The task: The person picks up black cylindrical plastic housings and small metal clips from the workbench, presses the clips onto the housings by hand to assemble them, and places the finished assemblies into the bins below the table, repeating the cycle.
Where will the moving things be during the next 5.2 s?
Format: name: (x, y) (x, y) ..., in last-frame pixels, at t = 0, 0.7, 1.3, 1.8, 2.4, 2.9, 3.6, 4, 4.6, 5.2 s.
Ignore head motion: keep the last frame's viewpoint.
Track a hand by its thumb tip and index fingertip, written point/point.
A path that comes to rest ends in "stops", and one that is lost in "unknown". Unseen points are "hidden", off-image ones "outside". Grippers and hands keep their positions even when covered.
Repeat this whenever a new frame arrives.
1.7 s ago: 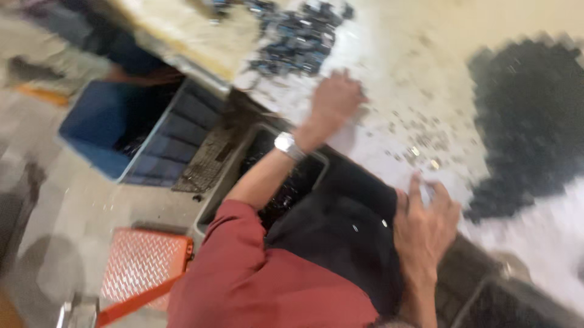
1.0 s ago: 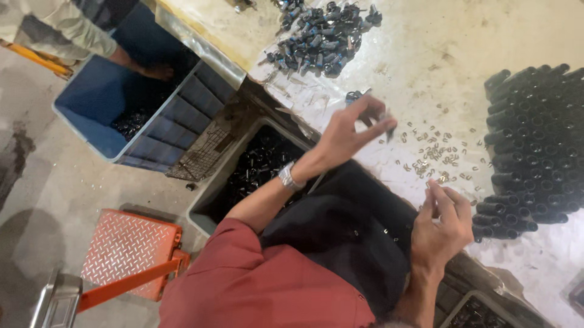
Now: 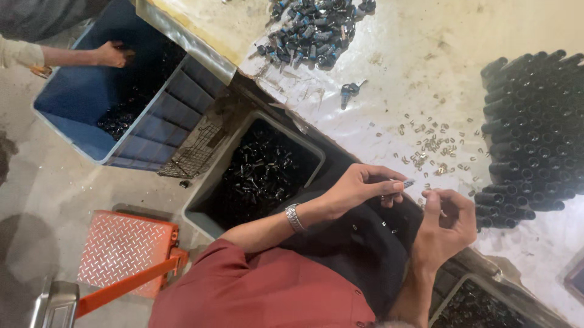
grey lock cylinder with key: (404, 184) (416, 208) (406, 221) (401, 231) (470, 252) (403, 224) hidden hidden hidden hidden
grey lock cylinder with key: (349, 93) (349, 93) (349, 93) (349, 93) (349, 93) (349, 93) (349, 93) (349, 93) (349, 93) (361, 100)
black cylindrical housing: hidden hidden hidden hidden (465, 161) hidden hidden hidden (351, 210) hidden
left hand: (398, 186)/(407, 183) (402, 204)/(411, 205) (396, 216)/(403, 217) (397, 219)/(392, 223) (473, 179)/(476, 159) (396, 218)/(439, 201) (373, 220)/(417, 212) (390, 249)/(436, 245) (350, 197)/(378, 175) (345, 115)/(362, 107)
right hand: (431, 192)/(437, 192) (432, 214)/(435, 210) (417, 226)/(425, 226) (408, 237)/(407, 232) (464, 262)/(471, 249) (402, 238)/(414, 221) (392, 223)/(397, 213) (406, 249)/(383, 242) (403, 226)/(400, 225) (408, 218)/(441, 199)

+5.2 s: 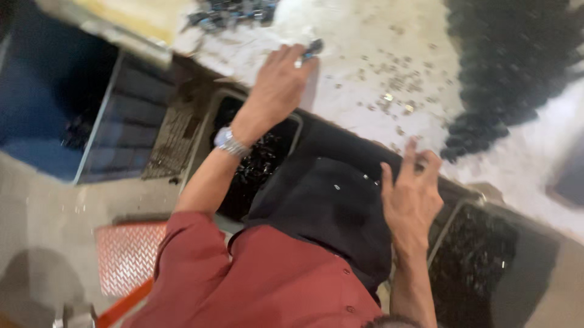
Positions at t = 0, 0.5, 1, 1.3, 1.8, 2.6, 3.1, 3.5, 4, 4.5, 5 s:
grey lock cylinder with key: (311, 50) (323, 73) (351, 74) (344, 70) (331, 83) (377, 160) (424, 182) (430, 183) (449, 173) hidden hidden
black cylindrical housing: hidden hidden hidden hidden hidden hidden hidden (463, 51) (422, 145) (345, 147) (286, 148)
left hand: (297, 72)/(313, 58) (328, 79)/(329, 67) (352, 79)/(347, 70) (343, 75)/(345, 62) (341, 91)/(337, 80) (377, 160)/(385, 156) (435, 103)/(446, 87) (469, 64)/(469, 48) (429, 160)/(443, 139) (381, 178)/(440, 150) (289, 147)/(305, 147)
right hand: (385, 166)/(414, 139) (413, 154)/(417, 148) (416, 148)/(422, 145) (394, 168)/(402, 152) (409, 157)/(412, 144) (380, 171)/(387, 164) (432, 185)/(430, 178) (428, 190)/(439, 173) (445, 185)/(457, 174) (388, 188)/(408, 177) (384, 167)/(398, 147)

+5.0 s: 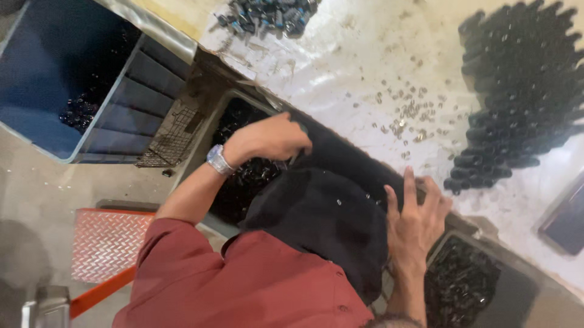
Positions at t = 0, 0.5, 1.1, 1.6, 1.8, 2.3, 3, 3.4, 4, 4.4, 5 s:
grey lock cylinder with key: hidden hidden (317, 89) (384, 179) (386, 179) (420, 192) (446, 203) (444, 206) (380, 189) (329, 197) hidden
grey lock cylinder with key: hidden (327, 47) (327, 60) (327, 60) (327, 60) (327, 60) (327, 60) (327, 60) (327, 60) (327, 60) (326, 73)
black cylindrical housing: (472, 23) (472, 23) (472, 23) (472, 23) (472, 23) (472, 23) (477, 17) (473, 8) (369, 179) (334, 207) hidden
left hand: (301, 156)/(316, 158) (321, 54)/(328, 28) (318, 98)/(323, 84) (367, 184)/(381, 171) (365, 188)/(382, 176) (428, 98)/(443, 85) (479, 23)/outside (478, 17)/outside (373, 183)/(399, 158) (312, 171)/(342, 158) (318, 77)/(314, 66)
right hand: (390, 188)/(406, 172) (420, 197)/(425, 193) (399, 193)/(404, 190) (386, 184)/(394, 184) (386, 188)/(395, 187) (433, 195)/(430, 192) (450, 208)/(450, 198) (440, 214)/(450, 199) (392, 205)/(394, 199) (361, 200)/(365, 195) (415, 164)/(420, 161)

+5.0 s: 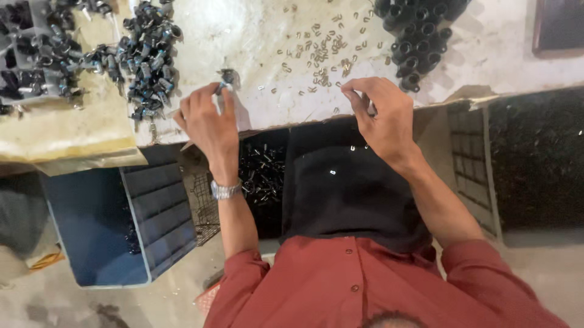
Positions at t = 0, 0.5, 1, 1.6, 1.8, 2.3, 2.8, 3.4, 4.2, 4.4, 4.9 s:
grey lock cylinder with key: (224, 83) (274, 121) (318, 137) (325, 133) (339, 131) (396, 128) (384, 104) (379, 114) hidden hidden hidden
black cylindrical housing: hidden hidden hidden hidden hidden hidden outside outside (330, 147) hidden hidden
left hand: (224, 91)/(214, 85) (273, 124)/(277, 115) (311, 138)/(320, 132) (321, 142)/(321, 141) (329, 119)/(329, 123) outside outside (313, 3)/outside (333, 153)/(330, 130) (267, 172)/(269, 153) (175, 74)/(165, 76)
right hand: (348, 94)/(347, 89) (346, 125)/(343, 120) (334, 133)/(335, 120) (335, 132)/(332, 116) (349, 124)/(347, 115) (399, 115)/(392, 113) (387, 108)/(385, 93) (379, 122)/(380, 94) (337, 151)/(341, 151) (321, 135)/(319, 118) (341, 102)/(341, 100)

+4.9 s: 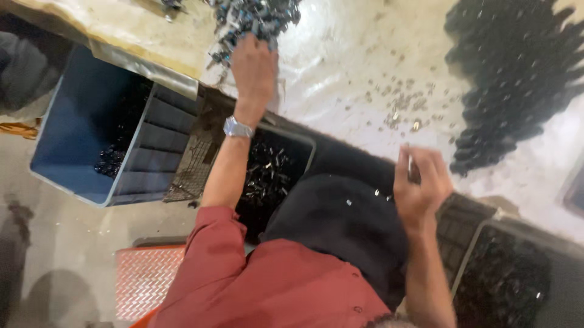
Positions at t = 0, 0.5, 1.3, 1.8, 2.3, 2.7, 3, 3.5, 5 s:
grey lock cylinder with key: hidden (296, 54) (390, 170) (440, 201) (436, 195) (373, 197) (380, 187) (364, 188) hidden
small grey and blue lock cylinder: hidden hidden (311, 78) (311, 78) (311, 78) (311, 78) (311, 78) (311, 78) (283, 71)
black cylindrical housing: hidden hidden hidden hidden (414, 146) (366, 179) (362, 176) hidden hidden
left hand: (275, 52)/(266, 48) (304, 58)/(299, 46) (369, 179)/(381, 169) (430, 97)/(434, 80) (401, 150)/(428, 133) (367, 182)/(366, 142) (360, 179)/(354, 139) (353, 190)/(377, 165) (287, 74)/(284, 65)
right hand: (404, 154)/(406, 152) (401, 166)/(405, 159) (393, 176)/(398, 169) (449, 199)/(442, 196) (441, 201)/(439, 193) (378, 208)/(381, 203) (382, 196)/(399, 193) (376, 216)/(373, 199) (388, 148)/(387, 143)

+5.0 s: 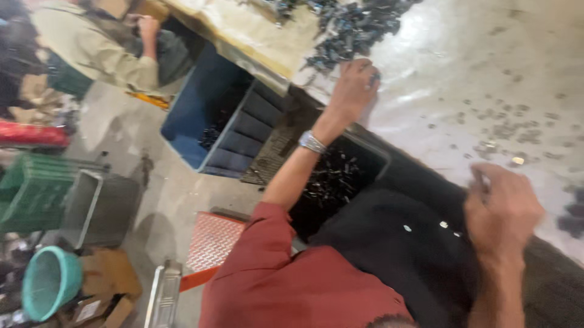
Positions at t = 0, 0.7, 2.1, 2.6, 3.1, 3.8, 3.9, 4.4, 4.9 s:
grey lock cylinder with key: hidden hidden hidden hidden (426, 16) (461, 192) (462, 198) (473, 215) (575, 279)
pile of lock cylinders with keys: (356, 29) (356, 29) (392, 36) (387, 43) (387, 71) stops
left hand: (376, 83)/(375, 74) (301, 9)/outside outside (449, 1)/outside (427, 27)/(432, 14) (458, 201)/(465, 194) (460, 206)/(461, 195) (454, 219)/(462, 210) outside
right hand: (478, 181)/(478, 175) (474, 164)/(473, 153) (474, 166)/(474, 157) (475, 166)/(475, 156) (478, 165)/(477, 155) (488, 220)/(503, 219) (486, 225)/(500, 226) (474, 229)/(489, 227) (582, 286)/outside

